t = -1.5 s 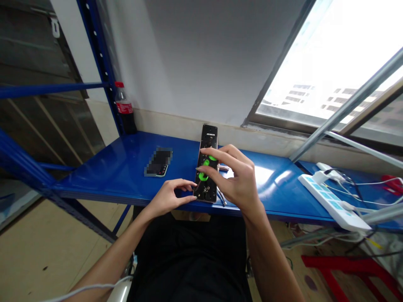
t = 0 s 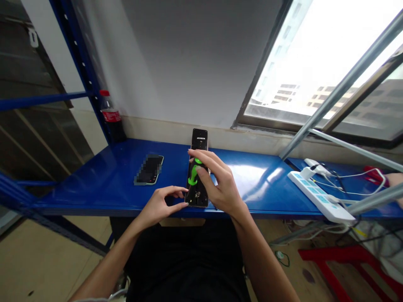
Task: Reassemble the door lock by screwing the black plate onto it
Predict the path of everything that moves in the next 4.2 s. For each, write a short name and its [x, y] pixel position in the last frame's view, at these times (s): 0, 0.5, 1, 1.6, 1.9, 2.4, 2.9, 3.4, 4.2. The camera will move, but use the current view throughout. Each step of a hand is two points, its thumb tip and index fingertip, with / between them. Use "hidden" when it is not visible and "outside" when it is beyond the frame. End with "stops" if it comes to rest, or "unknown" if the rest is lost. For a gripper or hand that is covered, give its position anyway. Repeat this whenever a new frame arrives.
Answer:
green and black screwdriver: [193, 174] [192, 180] [192, 179] [191, 183] [195, 182] [263, 156] [248, 160] [252, 158] [233, 156]
left hand: [187, 204]/[187, 192] [188, 205]/[187, 193] [188, 205]/[187, 193] [189, 206]/[188, 194] [189, 205]/[188, 194] [201, 182]/[201, 178] [225, 186]/[228, 183] [223, 176]/[225, 171] [201, 175]/[202, 174]
right hand: [198, 170]/[187, 153] [194, 176]/[184, 160] [192, 174]/[181, 157] [193, 180]/[183, 166] [188, 181]/[186, 168] [258, 156]/[282, 143] [247, 159]/[253, 152] [249, 157]/[263, 147] [230, 156]/[247, 142]

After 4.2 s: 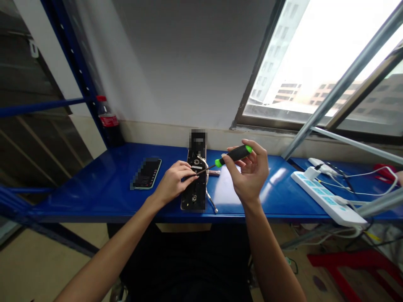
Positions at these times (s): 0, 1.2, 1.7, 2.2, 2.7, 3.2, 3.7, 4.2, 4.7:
green and black screwdriver: [228, 158] [194, 162] [185, 158] [184, 158] [187, 160] [190, 159] [190, 160] [188, 161] [191, 160]
left hand: [198, 178]/[199, 177] [182, 182]/[187, 181] [181, 182]/[185, 172] [185, 184]/[190, 172] [177, 178]/[181, 169] [183, 178]/[184, 171] [185, 179]/[185, 173] stops
right hand: [225, 158]/[242, 142] [191, 165]/[191, 145] [188, 152]/[176, 137] [182, 150]/[176, 140] [181, 154]/[179, 143] [189, 154]/[183, 138] [185, 151]/[182, 138] [192, 151]/[182, 139] [196, 152]/[182, 138]

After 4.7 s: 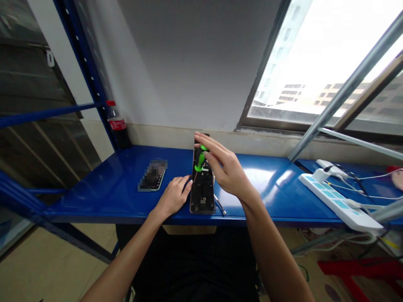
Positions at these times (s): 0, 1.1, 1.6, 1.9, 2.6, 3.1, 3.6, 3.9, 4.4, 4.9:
green and black screwdriver: [200, 162] [203, 165] [199, 163] [199, 161] [198, 162] [199, 161] [195, 163] [194, 163] [209, 162] [245, 157]
left hand: [191, 183]/[192, 177] [191, 183]/[192, 178] [191, 183]/[192, 178] [191, 183]/[193, 178] [191, 183]/[193, 178] [191, 183]/[193, 178] [191, 183]/[193, 178] [191, 183]/[193, 179] [191, 182]/[192, 171] [213, 181]/[212, 160]
right hand: [205, 154]/[191, 140] [206, 155]/[200, 143] [203, 155]/[193, 138] [197, 153]/[193, 141] [194, 155]/[191, 142] [196, 152]/[193, 140] [187, 156]/[184, 144] [192, 158]/[185, 146] [207, 154]/[210, 142] [245, 153]/[249, 157]

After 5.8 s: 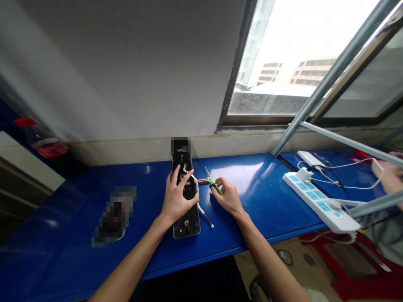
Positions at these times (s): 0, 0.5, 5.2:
left hand: [194, 194]/[193, 171] [196, 189]/[185, 165] [62, 126]/[110, 125]
right hand: [214, 188]/[215, 186] [216, 185]/[216, 185] [216, 189]/[223, 195]

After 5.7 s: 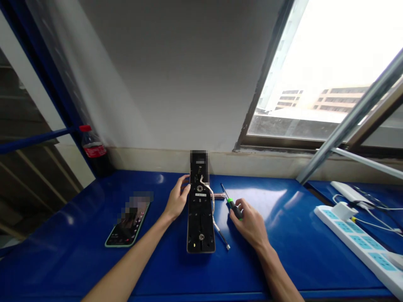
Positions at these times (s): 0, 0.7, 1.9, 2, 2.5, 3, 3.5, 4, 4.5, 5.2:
green and black screwdriver: [232, 206] [238, 150] [192, 154] [193, 154] [192, 155] [195, 153] [196, 157] stops
left hand: [190, 183]/[192, 176] [194, 187]/[188, 174] [188, 184]/[186, 176] [184, 183]/[181, 174] [184, 185]/[179, 174] [192, 190]/[189, 174] stops
right hand: [232, 210]/[235, 207] [236, 139]/[248, 130] [190, 150]/[190, 139] [190, 150]/[192, 139] [190, 150]/[191, 139] [191, 147]/[196, 139] [192, 146]/[194, 149] [192, 147]/[189, 144] [191, 149]/[190, 147] [195, 155]/[188, 141]

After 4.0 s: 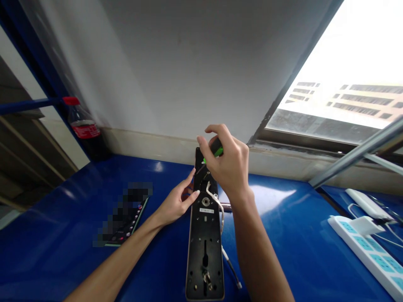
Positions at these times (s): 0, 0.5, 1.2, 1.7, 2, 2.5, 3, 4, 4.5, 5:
green and black screwdriver: [210, 156] [210, 155] [211, 154] [212, 157] [212, 157] [214, 156] [217, 152] [241, 149] [313, 157] [307, 182]
left hand: [199, 191]/[194, 169] [199, 192]/[195, 169] [199, 192]/[195, 170] [199, 192]/[194, 170] [198, 192]/[194, 170] [198, 192]/[195, 170] [198, 190]/[193, 170] [199, 184]/[198, 168] [245, 184]/[243, 183] [243, 198]/[244, 205]
right hand: [207, 140]/[204, 135] [206, 142]/[204, 139] [210, 151]/[203, 131] [210, 147]/[203, 139] [213, 149]/[204, 135] [213, 146]/[205, 133] [218, 150]/[212, 126] [241, 149]/[239, 124] [313, 155]/[318, 128] [309, 179]/[297, 160]

